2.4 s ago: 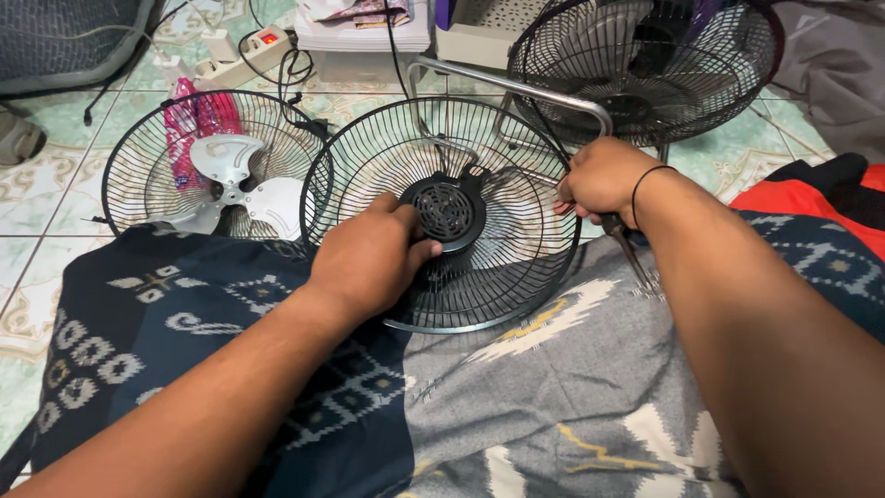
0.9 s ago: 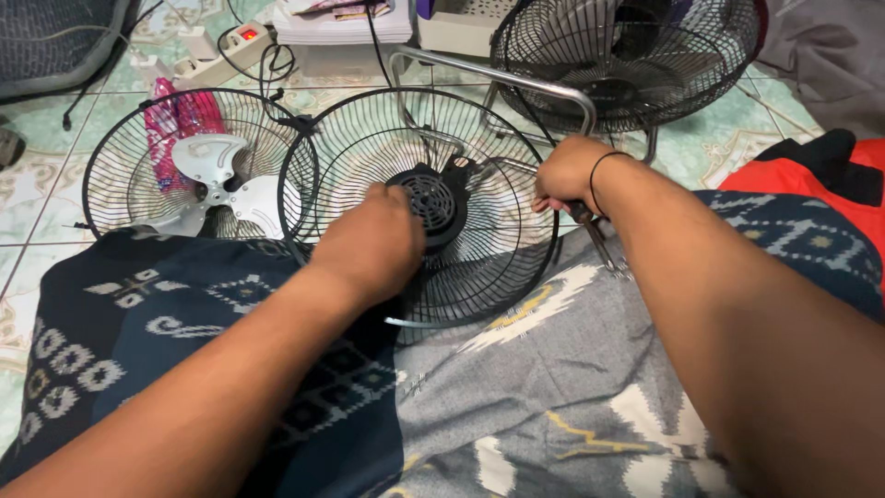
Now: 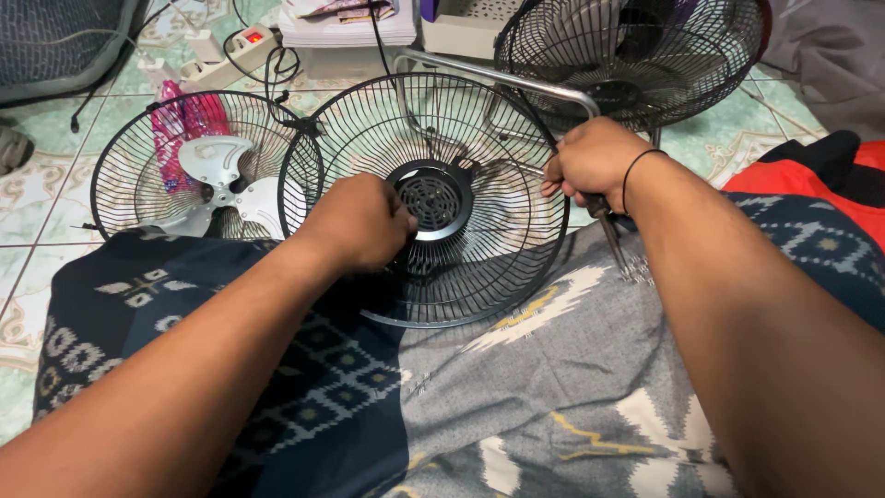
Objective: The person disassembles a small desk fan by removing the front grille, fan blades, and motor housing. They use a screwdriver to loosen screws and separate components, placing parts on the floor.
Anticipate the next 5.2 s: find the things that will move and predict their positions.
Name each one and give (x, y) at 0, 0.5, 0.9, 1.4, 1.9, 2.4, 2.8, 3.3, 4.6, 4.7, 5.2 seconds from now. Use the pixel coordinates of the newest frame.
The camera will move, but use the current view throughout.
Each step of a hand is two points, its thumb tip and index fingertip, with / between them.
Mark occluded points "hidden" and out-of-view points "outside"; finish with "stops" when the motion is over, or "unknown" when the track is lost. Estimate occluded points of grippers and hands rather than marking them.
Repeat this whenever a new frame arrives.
black wire fan grille with center ring: (425, 201) (423, 193) (415, 173) (356, 150) (283, 113) (167, 97) (185, 139) (196, 169) (201, 177) stops
black fan motor with chrome stand: (431, 205) (431, 205) (431, 205) (431, 205) (431, 205) (431, 205) (431, 205) (431, 205) (436, 209) (433, 210) (402, 217)
black-handled screwdriver: (607, 228) (610, 225) (623, 215) (590, 180) (530, 143) (387, 101) (353, 149) (353, 180) (536, 237) (520, 246) (516, 287)
left hand: (412, 225)/(396, 229) (408, 232)/(396, 218) (370, 187)/(352, 166) (198, 144)/(203, 133) (128, 117)/(136, 104) (21, 124)/(26, 113) (65, 151)/(61, 142) (78, 184)/(85, 170) (449, 288)/(380, 202) (448, 295)/(376, 197) (371, 273)/(372, 174)
right hand: (547, 176)/(545, 181) (549, 166)/(548, 171) (550, 146)/(550, 154) (509, 109)/(510, 121) (446, 78)/(449, 84) (310, 50)/(317, 62) (296, 110)/(301, 117) (303, 152)/(312, 159) (461, 194)/(469, 201) (450, 201)/(460, 209) (454, 219)/(460, 225)

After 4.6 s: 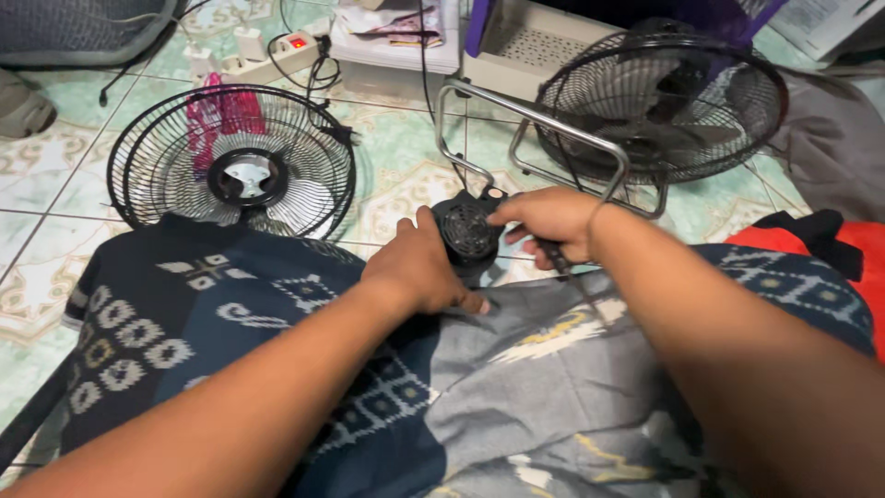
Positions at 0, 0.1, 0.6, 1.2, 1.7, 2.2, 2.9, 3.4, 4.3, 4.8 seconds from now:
black fan motor with chrome stand: (467, 232) (464, 234) (434, 236) (423, 223) (332, 127) (381, 212) (371, 251) (388, 240) (398, 238) (379, 233)
black-handled screwdriver: (564, 271) (548, 278) (542, 318) (630, 259) (605, 219) outside outside outside outside outside
left hand: (481, 313)/(416, 220) (478, 320)/(414, 214) (398, 288)/(410, 192) (394, 272)/(377, 181) (272, 169)/(256, 55) (285, 149)/(319, 86) (272, 189)/(336, 180) (315, 193)/(374, 200) (323, 190)/(382, 204) (286, 187)/(362, 173)
right hand: (496, 221)/(500, 228) (484, 227)/(491, 235) (488, 245)/(493, 252) (565, 207)/(566, 216) (533, 132)/(526, 155) (580, 428)/(561, 425) (627, 490)/(624, 497) (662, 394)/(663, 424) (659, 361)/(648, 396) (660, 370)/(642, 401)

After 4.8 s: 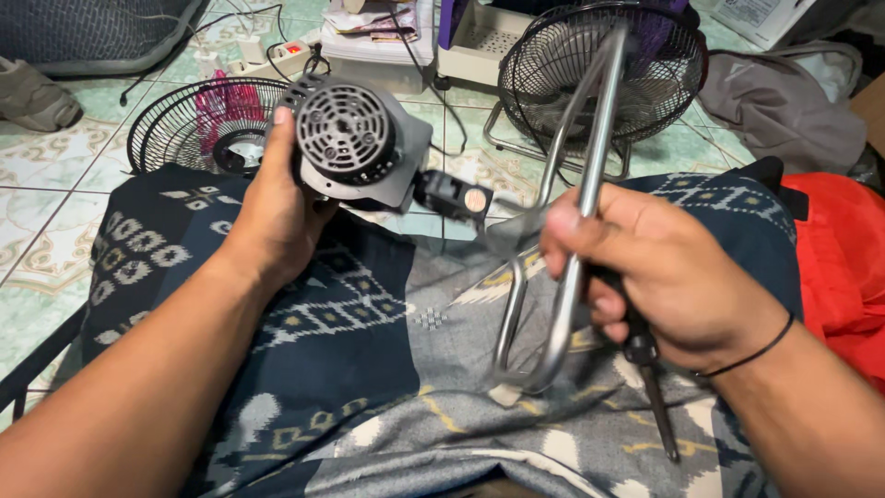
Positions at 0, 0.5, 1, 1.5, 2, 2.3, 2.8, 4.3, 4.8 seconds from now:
black fan motor with chrome stand: (353, 142) (315, 110) (286, 64) (258, 130) (256, 104) (260, 97) (318, 82) (360, 82) (354, 79)
black-handled screwdriver: (642, 354) (529, 356) (555, 387) (672, 199) (694, 169) (757, 47) (539, 60) (502, 105) (500, 113)
left hand: (278, 108)/(342, 114) (243, 143)/(337, 117) (379, 81)/(398, 82) (364, 152)/(367, 153) (371, 136)/(371, 138) (381, 141)/(378, 145) (413, 155)/(416, 153) (442, 165)/(443, 169) (437, 165)/(438, 174)
right hand: (561, 211)/(556, 248) (442, 317)/(454, 310) (454, 298)/(457, 265) (676, 182)/(701, 131) (741, 92)/(775, 90) (870, 43)/(823, 69) (621, 19)/(631, 31) (524, 90)/(477, 7) (547, 73)/(519, 16)

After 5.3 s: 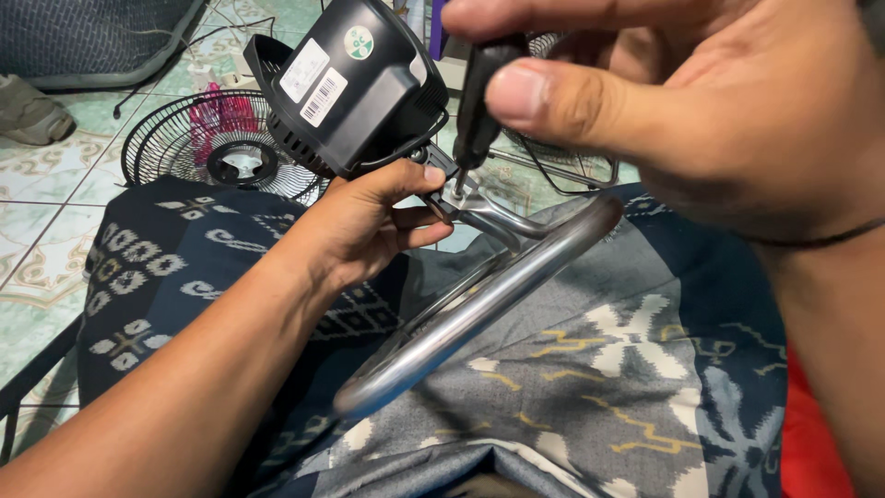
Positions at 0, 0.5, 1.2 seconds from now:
black-handled screwdriver: (474, 127) (487, 118) (489, 106)
right hand: (514, 91)/(503, 33) (539, 63)/outside (543, 39)/(546, 17)

